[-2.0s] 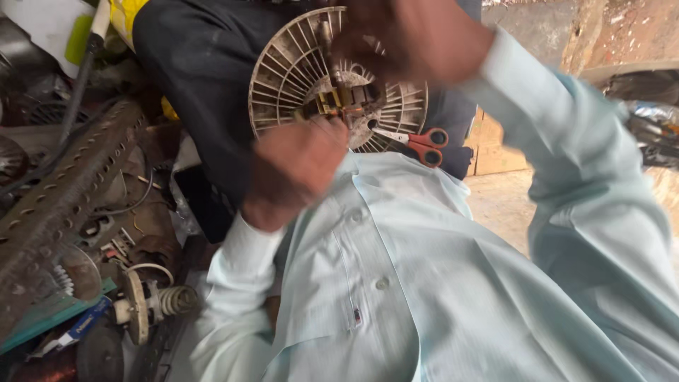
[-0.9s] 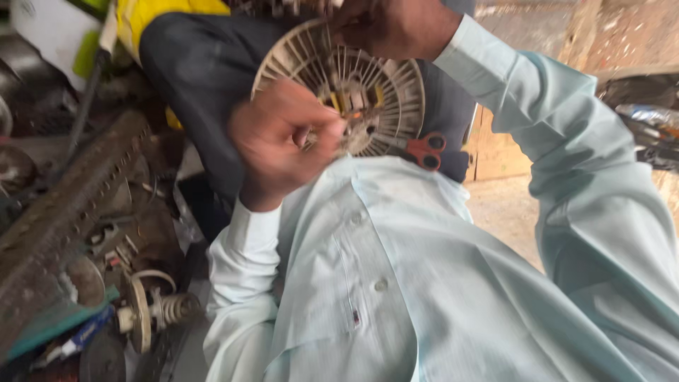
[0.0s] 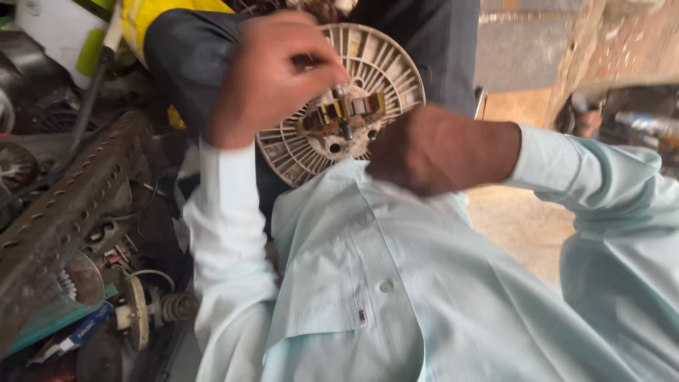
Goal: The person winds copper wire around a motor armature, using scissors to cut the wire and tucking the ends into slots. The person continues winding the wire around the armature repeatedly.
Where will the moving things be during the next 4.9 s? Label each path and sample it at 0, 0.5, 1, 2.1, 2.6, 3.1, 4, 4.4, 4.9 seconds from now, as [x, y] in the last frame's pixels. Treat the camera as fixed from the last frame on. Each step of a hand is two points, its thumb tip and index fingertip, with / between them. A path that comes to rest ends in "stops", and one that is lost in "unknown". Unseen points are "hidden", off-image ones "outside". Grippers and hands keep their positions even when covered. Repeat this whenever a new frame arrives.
orange-handled scissors: [419, 155] [419, 155] [419, 155] [441, 153] [411, 138] [404, 181] [378, 162] [376, 145] [374, 147]
motor armature: [343, 111] [343, 111] [379, 107] [378, 106] [365, 111] [372, 107] [373, 109] [374, 105] [376, 104]
thin copper wire: [348, 111] [348, 81] hidden hidden hidden hidden hidden hidden hidden
left hand: [340, 75]/[332, 64] [347, 141]/[330, 117] [351, 107]/[354, 96] [320, 117]/[329, 103] [338, 119]/[349, 110] [348, 111]/[357, 108] [339, 125]/[354, 116] [347, 123]/[359, 111] [347, 106]/[353, 102]
right hand: [404, 162]/[397, 152] [375, 32]/[376, 9] [393, 337]/[397, 313] [463, 160]/[463, 143] [436, 164]/[420, 136] [417, 208]/[387, 169] [398, 181]/[358, 156] [408, 159]/[356, 144] [391, 164]/[353, 140]

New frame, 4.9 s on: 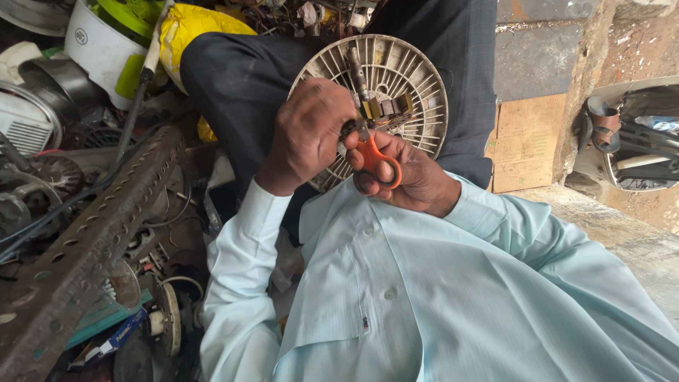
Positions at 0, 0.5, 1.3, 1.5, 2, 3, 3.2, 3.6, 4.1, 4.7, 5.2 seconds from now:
orange-handled scissors: [371, 152] [365, 171] [353, 164] [353, 158] [350, 160] [431, 152] stops
motor armature: [373, 109] [373, 109] [373, 109] [373, 109] [373, 109] [365, 115] [359, 111] [366, 109] stops
thin copper wire: hidden hidden hidden hidden hidden hidden hidden hidden [357, 100] [364, 106] [371, 112]
left hand: [343, 111]/[349, 107] [328, 129]/[330, 118] [330, 129]/[336, 123] [331, 125]/[336, 121] [336, 128]/[335, 128] [361, 131]/[355, 119] [360, 123]/[354, 112] [363, 121]/[359, 109] [347, 120]/[344, 100] [383, 142]/[384, 128] [373, 71]/[364, 63]
right hand: [389, 169]/[350, 145] [380, 191]/[351, 176] [362, 176]/[343, 168] [358, 173]/[341, 163] [349, 182]/[330, 158] [413, 140]/[414, 126] [377, 124]/[379, 106] [390, 116]/[382, 105] [387, 103]/[364, 101] [413, 174]/[409, 163] [411, 161]/[405, 155]

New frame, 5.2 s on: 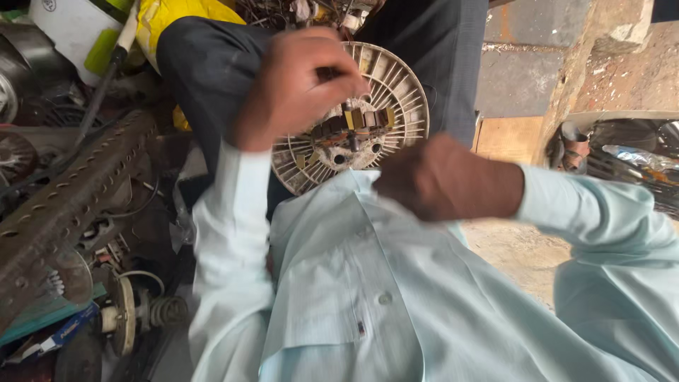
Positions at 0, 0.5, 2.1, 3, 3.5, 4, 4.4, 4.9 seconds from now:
thin copper wire: [358, 122] [362, 109] hidden [351, 103] [364, 132] [387, 99] [380, 110] [361, 108]
left hand: [363, 82]/[354, 73] [372, 84]/[360, 72] [361, 86]/[348, 76] [367, 143]/[360, 135] [359, 139]/[355, 130] [367, 169]/[365, 162] [367, 165]/[360, 154] [372, 160]/[367, 152]
right hand: [395, 174]/[389, 168] [411, 135]/[412, 132] [401, 84]/[390, 67] [369, 88]/[363, 84] [397, 164]/[393, 155] [395, 75]/[388, 64] [384, 97]/[365, 88] [377, 102]/[346, 87]

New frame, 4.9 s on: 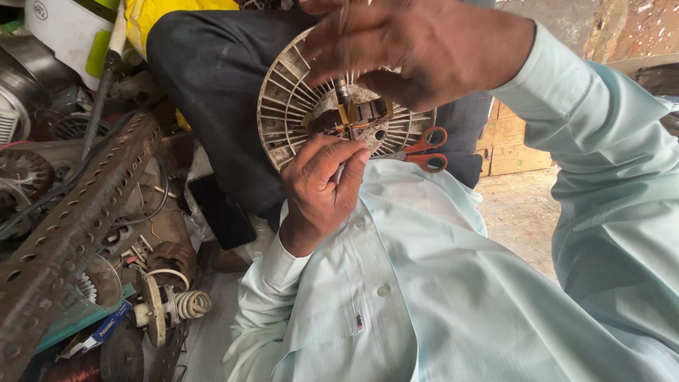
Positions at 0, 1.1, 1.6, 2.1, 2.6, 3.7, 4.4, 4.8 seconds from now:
thin copper wire: [346, 95] [354, 86] [300, 16] [375, 74] [349, 60] [343, 72] stops
left hand: [364, 149]/[358, 141] [353, 144]/[343, 142] [348, 134]/[344, 126] [360, 68]/[348, 57] [344, 96]/[332, 95] [346, 106]/[328, 109] [361, 68]/[347, 60] [340, 120]/[329, 117]
right hand: [360, 89]/[324, 76] [347, 32]/[345, 32] [382, 161]/[382, 155] [410, 100]/[405, 90] [370, 55]/[368, 48] [360, 54]/[354, 48] [405, 60]/[403, 53] [355, 51]/[342, 45]

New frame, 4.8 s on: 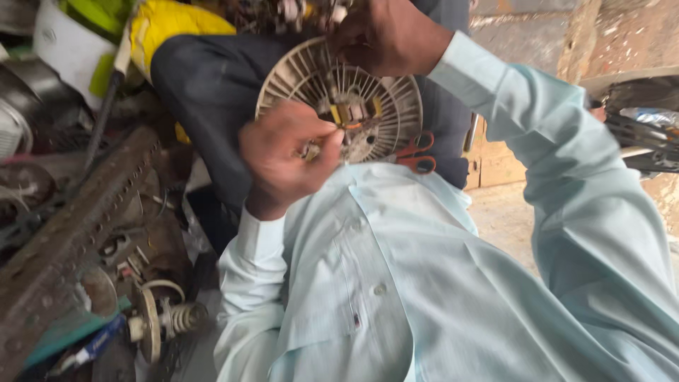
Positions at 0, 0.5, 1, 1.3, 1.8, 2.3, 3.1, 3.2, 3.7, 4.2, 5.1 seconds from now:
thin copper wire: [339, 87] [339, 120] [347, 118] [353, 116] [363, 114] [379, 52] [342, 83] [342, 83] [342, 82] [332, 117] [344, 112]
left hand: [335, 127]/[325, 125] [354, 158]/[351, 151] [344, 125]/[338, 115] [346, 88]/[331, 83] [334, 144]/[327, 137] [356, 67]/[335, 66] [345, 129]/[335, 131] [347, 108]/[328, 106] [346, 131]/[337, 130] [344, 144]/[345, 145] [343, 95]/[333, 85]
right hand: [347, 66]/[335, 61] [365, 113]/[358, 108] [378, 154]/[370, 150] [382, 65]/[373, 60] [395, 96]/[392, 92] unknown

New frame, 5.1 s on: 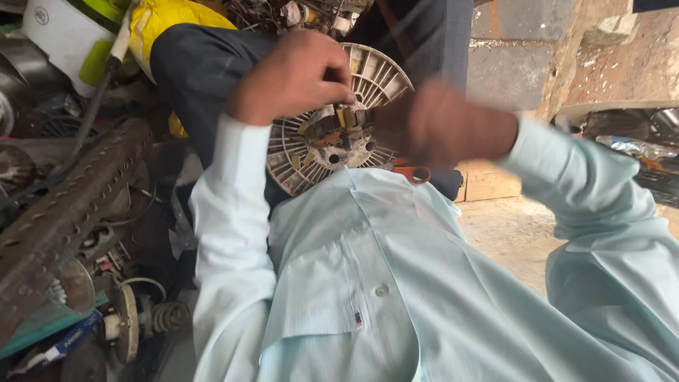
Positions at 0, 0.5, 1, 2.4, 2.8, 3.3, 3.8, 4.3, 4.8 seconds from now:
thin copper wire: [354, 115] [365, 91] hidden hidden [358, 110] [357, 102] [356, 94] [355, 84] [341, 102]
left hand: [354, 97]/[345, 87] [363, 87]/[351, 77] [357, 89]/[344, 84] [355, 125]/[351, 118] [355, 97]/[345, 87] [362, 87]/[346, 81] [345, 98]/[333, 91] [357, 128]/[348, 124] [353, 143]/[350, 142]
right hand: [399, 142]/[402, 134] [397, 88]/[392, 85] [379, 74]/[377, 68] [383, 147]/[375, 143] [391, 140]/[386, 135] [394, 81]/[385, 76] [371, 60]/[368, 54] [361, 72]/[357, 64] [365, 98]/[356, 93]

